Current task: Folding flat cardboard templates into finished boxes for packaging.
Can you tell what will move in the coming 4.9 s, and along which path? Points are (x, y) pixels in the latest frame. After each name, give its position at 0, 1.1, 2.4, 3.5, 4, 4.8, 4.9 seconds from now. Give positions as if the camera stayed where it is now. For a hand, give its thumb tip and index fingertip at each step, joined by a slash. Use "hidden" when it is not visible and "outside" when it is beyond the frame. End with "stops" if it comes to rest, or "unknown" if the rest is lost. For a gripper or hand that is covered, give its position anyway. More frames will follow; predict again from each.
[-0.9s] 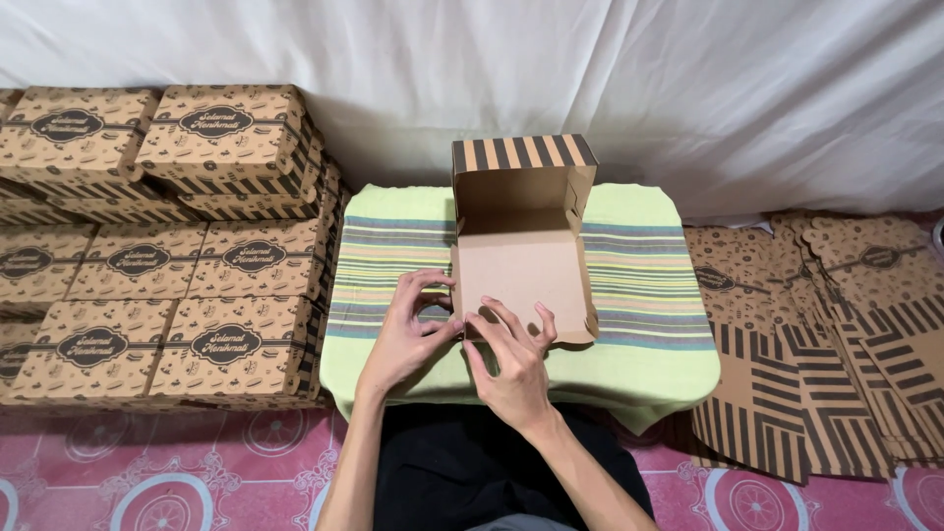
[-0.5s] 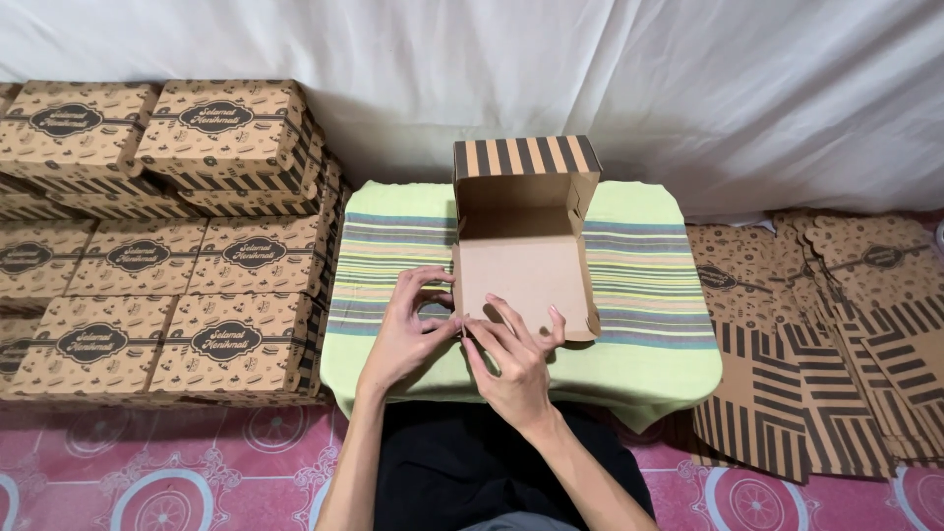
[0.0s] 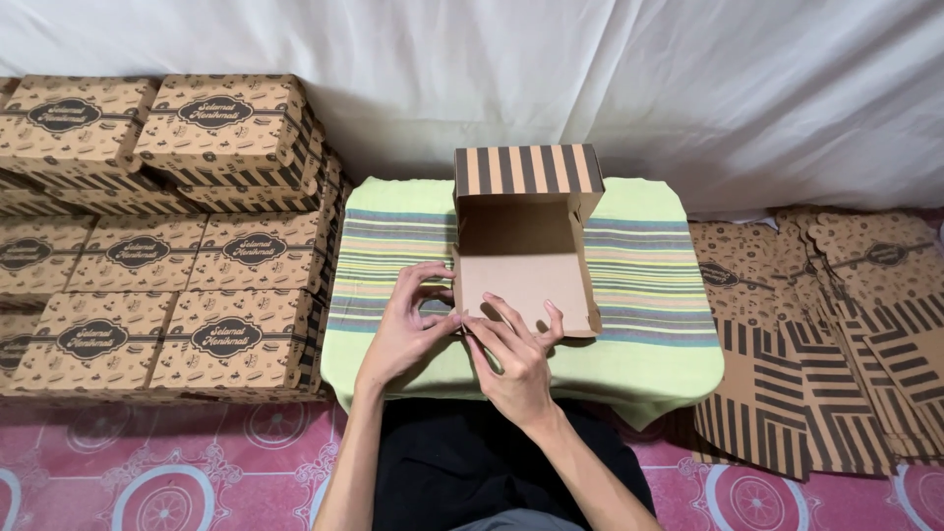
left hand: (469, 318)/(458, 274) (458, 310)/(451, 274) (462, 315)/(464, 315) (466, 327)/(459, 321) (473, 328)/(460, 325) (474, 325)/(469, 310) (503, 333)/(505, 316)
right hand: (467, 331)/(461, 322) (465, 342)/(454, 322) (467, 327)/(476, 285) (473, 324)/(467, 285) (524, 297)/(519, 282) (574, 309)/(571, 296) (573, 309)/(569, 298)

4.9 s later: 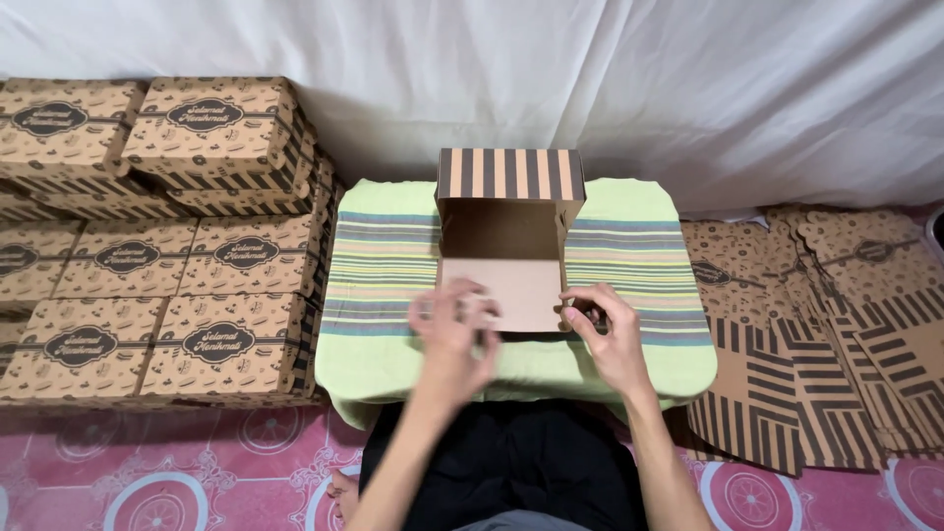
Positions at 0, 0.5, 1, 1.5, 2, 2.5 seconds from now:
left hand: (495, 335)/(496, 317) (573, 329)/(569, 309) (570, 328)/(570, 307) (568, 328)/(567, 309) (571, 327)/(575, 307) (570, 324)/(567, 308)
right hand: (564, 309)/(560, 297) (576, 306)/(564, 298) (578, 307)/(575, 294) (585, 313)/(567, 313) (578, 313)/(568, 310) (573, 323)/(571, 305)

